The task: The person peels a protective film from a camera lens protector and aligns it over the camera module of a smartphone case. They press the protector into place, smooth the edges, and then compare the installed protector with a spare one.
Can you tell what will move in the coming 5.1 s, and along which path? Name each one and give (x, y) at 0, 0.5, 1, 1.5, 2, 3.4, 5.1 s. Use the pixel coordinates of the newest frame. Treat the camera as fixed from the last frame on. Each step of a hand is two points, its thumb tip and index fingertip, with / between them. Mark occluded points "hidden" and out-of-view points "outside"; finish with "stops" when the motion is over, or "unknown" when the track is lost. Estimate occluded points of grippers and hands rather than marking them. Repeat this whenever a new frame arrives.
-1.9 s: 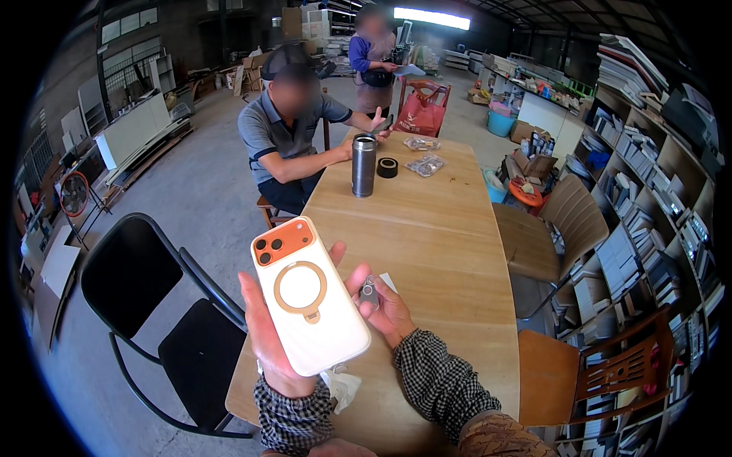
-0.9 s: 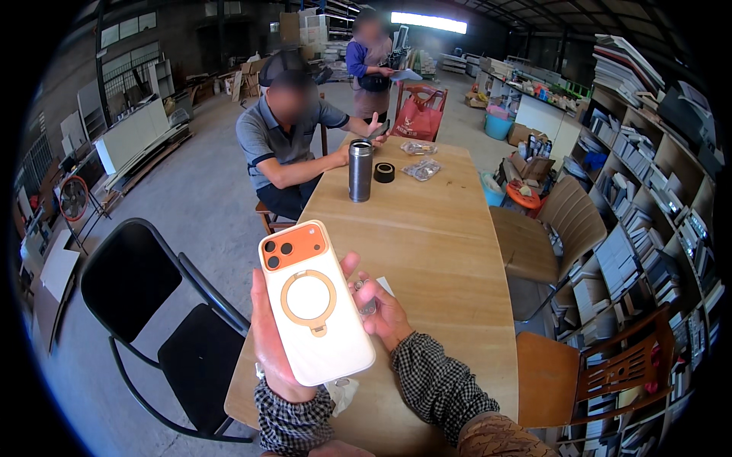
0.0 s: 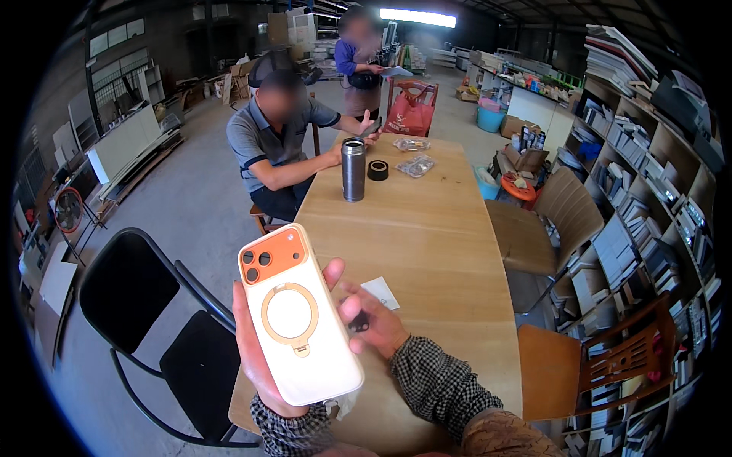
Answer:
orange smartphone in white case with ring stand: (299, 314) (306, 315) (301, 317) (307, 318) (304, 313) (315, 308) (268, 313)
left hand: (244, 287)/(298, 246) (246, 287)/(302, 247) (246, 289)/(297, 248) (250, 288)/(306, 248) (249, 285)/(301, 247) (261, 280)/(313, 245) (208, 294)/(257, 241)

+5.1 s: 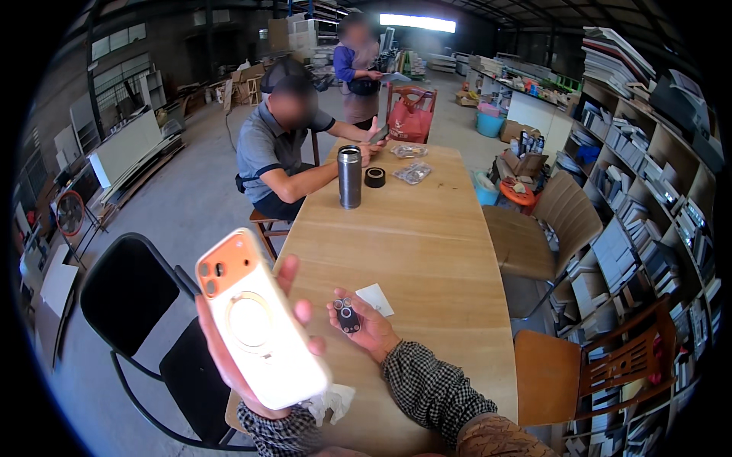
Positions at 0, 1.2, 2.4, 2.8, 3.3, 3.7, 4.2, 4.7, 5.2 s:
orange smartphone in white case with ring stand: (260, 319) (237, 332) (371, 330) (342, 322) (294, 313) (277, 313) (276, 330) (294, 345) (307, 355)
left hand: (204, 300)/(249, 249) (186, 310)/(222, 259) (307, 292)/(383, 280) (278, 289)/(353, 267) (231, 290)/(298, 253) (218, 292)/(280, 248) (215, 314)/(283, 281) unknown
right hand: (355, 302)/(337, 292) (354, 302)/(335, 293) (364, 305)/(342, 299) (379, 294)/(345, 299) (353, 298)/(336, 295) (357, 301)/(339, 295) stops

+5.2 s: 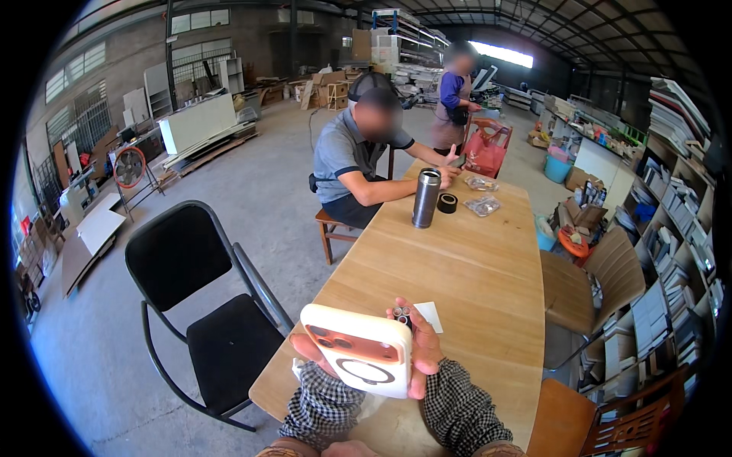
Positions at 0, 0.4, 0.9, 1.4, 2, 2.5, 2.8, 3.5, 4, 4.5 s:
orange smartphone in white case with ring stand: (360, 350) (391, 327) (408, 313) (438, 327) (436, 339) (417, 330) (422, 329) (420, 335) (387, 300) (373, 296)
left hand: (298, 341)/(340, 309) (311, 305)/(419, 278) (370, 282)/(417, 272) (397, 294)/(458, 292) (368, 309)/(467, 311) (344, 317)/(446, 303) (354, 321)/(445, 301) (341, 327)/(430, 296) (317, 291)/(378, 262) (304, 283)/(394, 259)
right hand: (417, 314)/(402, 302) (419, 326)/(398, 317) (411, 309)/(395, 297) (415, 316)/(394, 304) (446, 346)/(426, 308) (420, 325)/(403, 316) (420, 329)/(405, 316) (393, 333)/(394, 308) (394, 319)/(393, 300) (419, 312)/(394, 298)

